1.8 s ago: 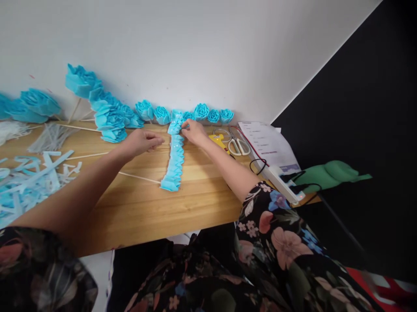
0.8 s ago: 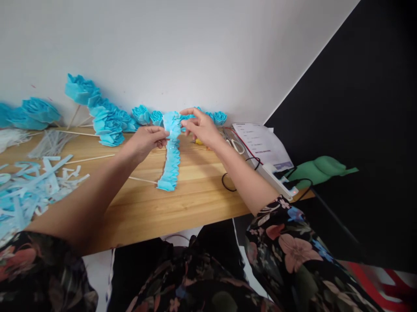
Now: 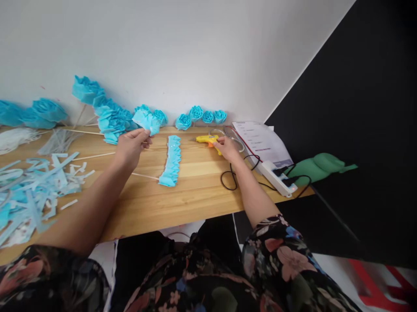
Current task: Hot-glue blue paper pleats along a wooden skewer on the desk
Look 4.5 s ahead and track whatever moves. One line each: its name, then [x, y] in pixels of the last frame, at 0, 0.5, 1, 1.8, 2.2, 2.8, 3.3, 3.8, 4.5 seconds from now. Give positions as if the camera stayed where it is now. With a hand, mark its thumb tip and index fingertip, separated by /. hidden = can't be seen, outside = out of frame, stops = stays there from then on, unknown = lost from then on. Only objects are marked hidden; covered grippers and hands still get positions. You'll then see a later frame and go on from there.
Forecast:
short blue pleated paper piece: [147, 120] [149, 123] [151, 125] [162, 131] [163, 131] [165, 133] [165, 135] [162, 132] [151, 126]
yellow hot glue gun: [209, 140] [208, 143] [215, 126] [195, 140] [194, 139] [196, 138] [197, 138] [214, 139] [213, 142]
left hand: [154, 130]/[149, 137] [154, 133]/[151, 138] [157, 134]/[154, 140] [166, 139]/[163, 146] [167, 140]/[164, 148] [167, 139]/[164, 146] [165, 138]/[163, 145] [161, 136]/[160, 142] [152, 132]/[152, 136]
right hand: [215, 143]/[215, 141] [212, 150]/[214, 150] [207, 137]/[207, 136] [190, 148]/[194, 154] [189, 148]/[194, 153] [190, 147]/[195, 151] [191, 147]/[196, 150] [211, 139]/[221, 151] [178, 139]/[178, 142]

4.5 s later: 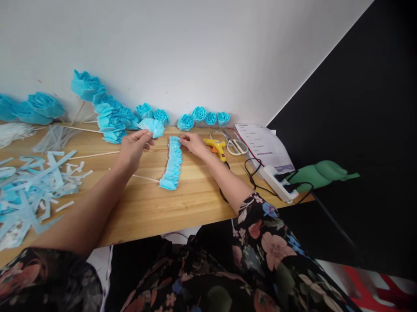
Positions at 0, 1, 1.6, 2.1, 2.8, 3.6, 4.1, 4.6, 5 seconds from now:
short blue pleated paper piece: [152, 127] [163, 125] [164, 125] [165, 129] [168, 131] [171, 136] [171, 125] stops
left hand: [153, 132]/[153, 137] [164, 133]/[161, 138] [165, 134]/[164, 139] [166, 136]/[166, 139] [163, 137]/[162, 139] [166, 138]/[163, 140] [170, 136]/[166, 143] unknown
right hand: [179, 140]/[179, 143] [169, 140]/[172, 142] [171, 138]/[172, 130] [172, 136]/[171, 135] [172, 132]/[174, 140] [169, 140]/[171, 141] [169, 140]/[171, 132] [171, 140]/[170, 135] [173, 139]/[172, 133]

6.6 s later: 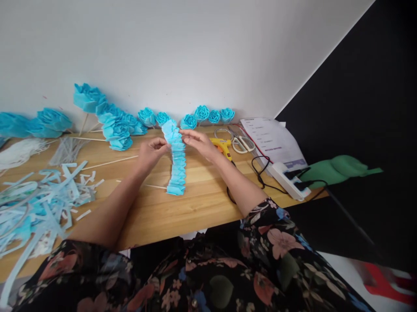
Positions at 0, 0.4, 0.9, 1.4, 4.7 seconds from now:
short blue pleated paper piece: [171, 131] [173, 129] [177, 132] [180, 126] [169, 122]
left hand: [172, 145]/[166, 148] [175, 144]/[170, 148] [173, 149]/[172, 145] [176, 146]/[175, 143] [177, 148]/[169, 137]
right hand: [181, 141]/[175, 135] [179, 146]/[180, 145] [180, 147]/[180, 146] [177, 149]/[177, 147] [173, 146]/[172, 142]

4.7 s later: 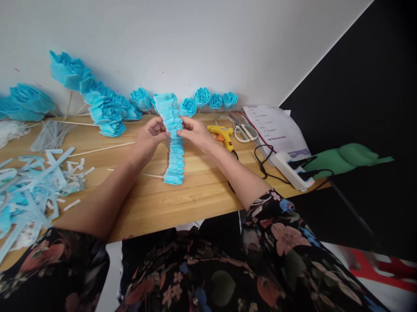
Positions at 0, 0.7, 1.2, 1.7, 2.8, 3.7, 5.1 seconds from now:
short blue pleated paper piece: [166, 105] [158, 101] [160, 102] [163, 104] [163, 105] [164, 106] [166, 111]
right hand: [170, 132]/[169, 128] [173, 126]/[169, 121] [174, 125]/[169, 124] [172, 127]/[169, 125] stops

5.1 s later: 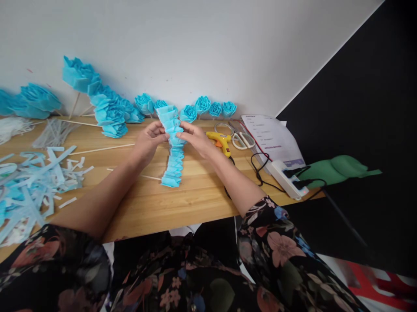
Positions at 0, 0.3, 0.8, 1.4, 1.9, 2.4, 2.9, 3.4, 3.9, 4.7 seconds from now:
short blue pleated paper piece: [168, 116] [174, 119] [172, 120] [176, 123] [174, 128] [171, 125] [175, 126] [174, 129] [175, 131] [174, 132]
left hand: [173, 136]/[168, 127] [173, 135]/[170, 127] [173, 135]/[168, 124] [168, 128]/[165, 130] [163, 122]/[170, 126] [169, 128]/[163, 133] [172, 131]/[166, 135] [171, 133]/[167, 137] [172, 135]/[166, 138] [170, 130]/[164, 134]
right hand: [173, 134]/[170, 130] [171, 131]/[174, 127] [170, 134]/[171, 129] [173, 130]/[174, 124] [175, 134]/[171, 115] [172, 131]/[171, 117] [173, 131]/[172, 115] [178, 123]/[175, 114] [179, 124]/[176, 115] [178, 122]/[174, 117]

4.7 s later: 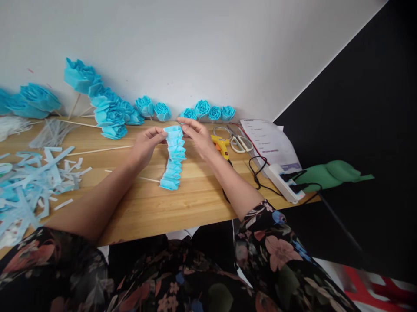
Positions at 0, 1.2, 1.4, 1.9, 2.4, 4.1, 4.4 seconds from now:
short blue pleated paper piece: [174, 134] [173, 133] [171, 132] [174, 129] [171, 126] [175, 124] [175, 124]
right hand: [178, 125]/[174, 120] [179, 125]/[173, 120] [175, 129]/[171, 121] [174, 132]/[171, 119] [171, 129]/[170, 121] [191, 110]/[189, 108] [190, 112]/[188, 108]

